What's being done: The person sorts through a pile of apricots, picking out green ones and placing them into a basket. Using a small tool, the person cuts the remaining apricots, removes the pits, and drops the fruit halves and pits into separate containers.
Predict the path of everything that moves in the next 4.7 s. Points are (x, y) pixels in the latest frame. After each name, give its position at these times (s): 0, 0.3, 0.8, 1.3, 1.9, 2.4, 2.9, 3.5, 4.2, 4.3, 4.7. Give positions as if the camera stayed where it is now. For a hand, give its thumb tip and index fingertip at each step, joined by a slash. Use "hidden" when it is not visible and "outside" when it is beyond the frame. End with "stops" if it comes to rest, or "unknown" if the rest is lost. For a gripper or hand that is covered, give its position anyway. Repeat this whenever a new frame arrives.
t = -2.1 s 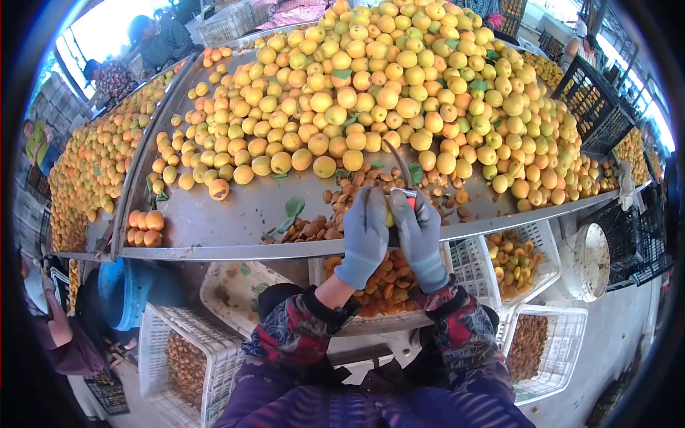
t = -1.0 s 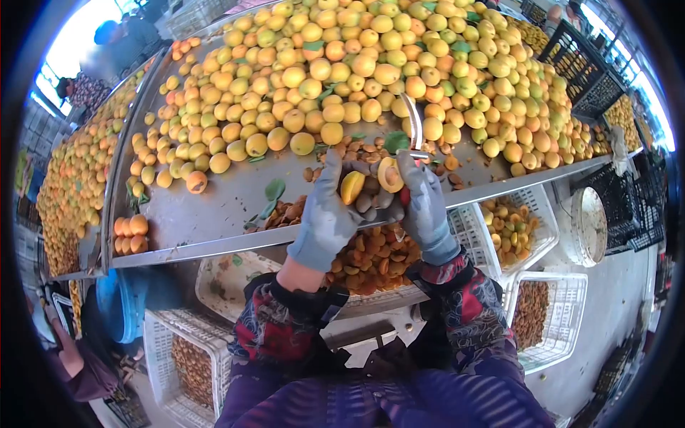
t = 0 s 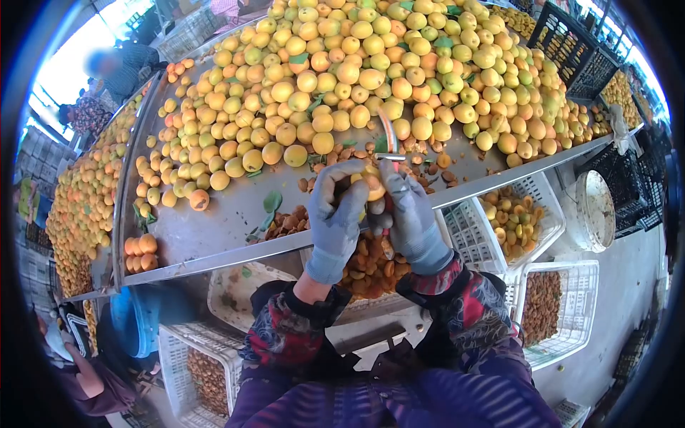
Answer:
curved knife with red handle: (392, 157) (387, 161) (390, 160) (361, 185) (370, 157) (356, 176) (450, 157) (441, 155) (385, 169) (382, 177) (366, 189)
yellow-green apricot: (370, 188) (359, 196) (357, 196) (350, 204) (353, 182) (337, 205) (549, 186) hidden hidden hidden hidden
orange blemished apricot: (199, 200) (199, 200) (199, 200) (199, 200) (199, 200) (199, 200) (199, 200) (218, 186) (268, 154) (300, 154) (334, 163)
left hand: (362, 186)/(358, 169) (352, 180)/(355, 169) (346, 178)/(353, 170) (351, 197)/(360, 186) (340, 183)/(346, 171) (336, 174)/(346, 167) (564, 190)/(552, 171) (225, 188)/(216, 173) (243, 150)/(269, 139) (270, 140)/(295, 133) (309, 158)/(331, 141)
right hand: (392, 166)/(374, 182) (371, 178)/(366, 179) (372, 180)/(367, 179) (352, 211)/(355, 177) (358, 184)/(354, 171) (345, 196)/(348, 166) (439, 161)/(428, 161) (428, 164)/(421, 160) (383, 180)/(372, 176) (381, 186)/(367, 188) (363, 200)/(368, 207)

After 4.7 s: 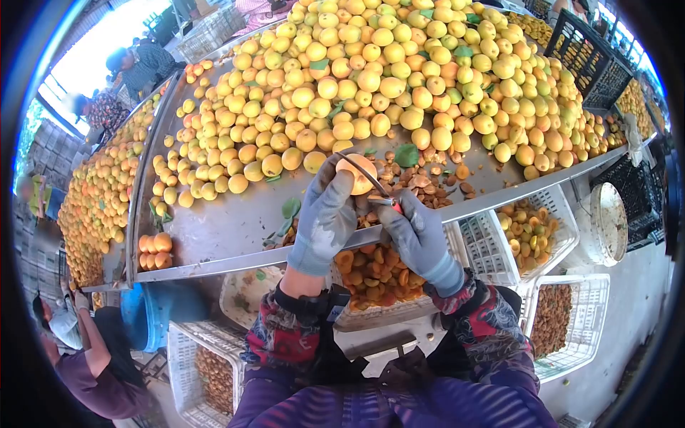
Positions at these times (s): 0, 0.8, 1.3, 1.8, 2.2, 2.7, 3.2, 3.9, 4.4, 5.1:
curved knife with red handle: (387, 200) (384, 192) (379, 185) (397, 185) (381, 197) (375, 193) (369, 197) (372, 198) (369, 201) (394, 189)
orange blemished apricot: (356, 174) (359, 183) (360, 180) (356, 173) (355, 177) (354, 173) (339, 170) (333, 168) (333, 171) (380, 205)
left hand: (332, 168)/(353, 151) (360, 181)/(362, 166) (366, 180)/(364, 167) (350, 177)/(360, 151) (363, 184)/(360, 157) (353, 174)/(355, 154) (322, 166)/(340, 160) (294, 156)/(335, 158) (304, 157)/(341, 162) (360, 187)/(385, 187)
right hand: (384, 212)/(388, 219) (373, 209)/(385, 195) (376, 208)/(388, 188) (395, 195)/(393, 205) (376, 211)/(390, 211) (366, 208)/(383, 209) (364, 212)/(382, 208) (367, 214)/(384, 210) (367, 216)/(384, 211) (371, 216)/(379, 192)

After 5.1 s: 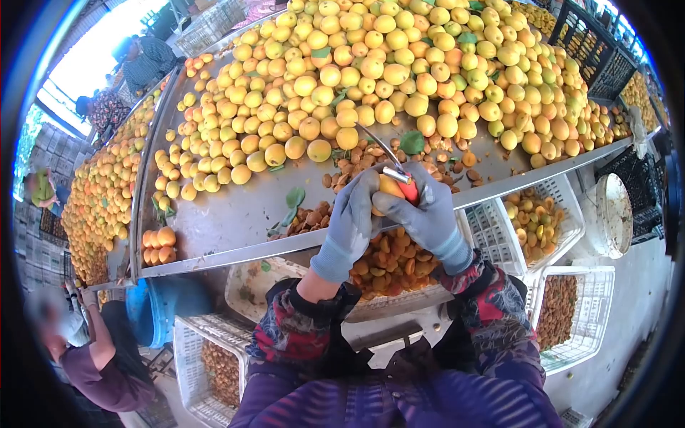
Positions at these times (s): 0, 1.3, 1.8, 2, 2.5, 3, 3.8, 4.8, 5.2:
curved knife with red handle: (400, 175) (486, 150) (483, 155) (481, 144) (479, 151) (488, 150) (504, 145) (523, 161) (523, 161)
orange blemished apricot: (386, 193) (388, 193) (415, 204) (413, 205) (413, 200) (408, 195) (429, 258) hidden hidden
handful of brown apricot pits: (369, 163) (369, 163) (369, 163) (369, 163) (369, 163) (369, 163) (369, 163) (417, 176) (394, 173)
left hand: (365, 174)/(392, 174) (396, 212)/(400, 169) (427, 222)/(426, 185) (424, 222)/(421, 183) (423, 218)/(420, 179) (411, 189)/(413, 174) (441, 257)/(450, 242) (399, 177)/(379, 140) (387, 194)/(388, 167)
right hand: (377, 203)/(385, 179) (460, 159)/(441, 164) (456, 158)/(456, 150) (458, 148)/(450, 142) (476, 139)/(455, 158) (488, 138)/(463, 148) (497, 146)/(476, 153) (450, 155)/(461, 149) (390, 173)/(402, 161)

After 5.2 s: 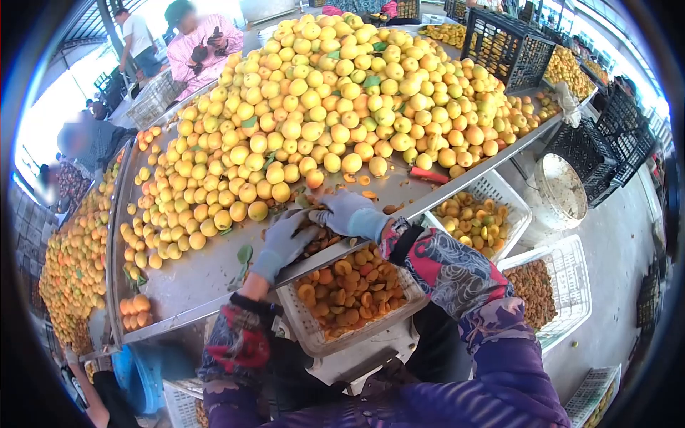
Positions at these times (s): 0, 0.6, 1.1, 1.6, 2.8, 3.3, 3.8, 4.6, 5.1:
handful of brown apricot pits: (317, 217) (299, 221) (286, 212) (547, 252) hidden hidden hidden hidden hidden
handful of brown apricot pits: hidden hidden hidden hidden (313, 220) (311, 238) (290, 247) (274, 214) (564, 292)
left hand: (318, 237)/(315, 213) (289, 204)/(288, 200) (276, 192)/(280, 185) (523, 228)/(518, 214) (310, 224)/(295, 195) (299, 243)/(296, 226) (273, 242)/(263, 234) (265, 203)/(267, 193) (567, 303)/(571, 276)
right hand: (314, 218)/(326, 206) (297, 198)/(308, 203) (288, 185)/(289, 192) (525, 231)/(531, 217) (329, 204)/(337, 192) (317, 227)/(313, 214) (284, 230)/(307, 227) (280, 198)/(278, 200) (572, 289)/(562, 279)

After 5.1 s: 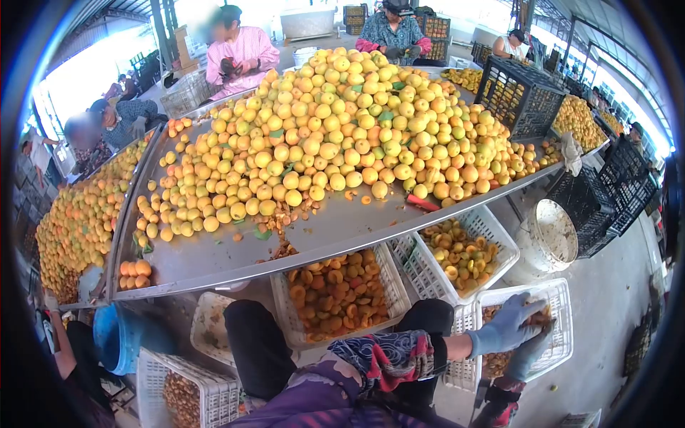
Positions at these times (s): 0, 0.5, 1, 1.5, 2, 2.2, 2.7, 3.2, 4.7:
left hand: (534, 324)/(539, 299) (380, 241)/(384, 228) (333, 220)/(336, 200) (324, 122)/(328, 100) (315, 106)/(319, 86) (315, 101)/(316, 83) (304, 90)/(299, 75) (313, 114)/(310, 94) (373, 114)/(378, 101)
right hand: (545, 319)/(537, 308) (431, 204)/(441, 182) (350, 117)/(355, 93) (346, 107)/(341, 87) (331, 74)/(329, 59) (329, 67)/(328, 53) (324, 65)/(329, 54) (350, 108)/(351, 92) (411, 95)/(415, 88)

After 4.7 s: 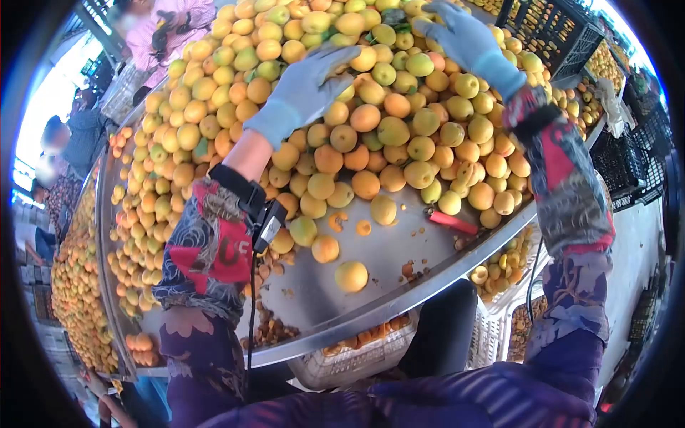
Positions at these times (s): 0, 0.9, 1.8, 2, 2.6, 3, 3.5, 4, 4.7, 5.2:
curved knife with red handle: (462, 226) (462, 226) (462, 226) (456, 222) (439, 212) (440, 211) (420, 201) (415, 212) (370, 234) (291, 322)
yellow apricot: hidden hidden hidden hidden hidden (201, 357) (201, 357) (201, 357) (194, 355) outside
left hand: (351, 80)/(357, 51) (275, 249)/(274, 213) unknown
right hand: (425, 29)/(429, 15) (322, 232)/(318, 202) unknown

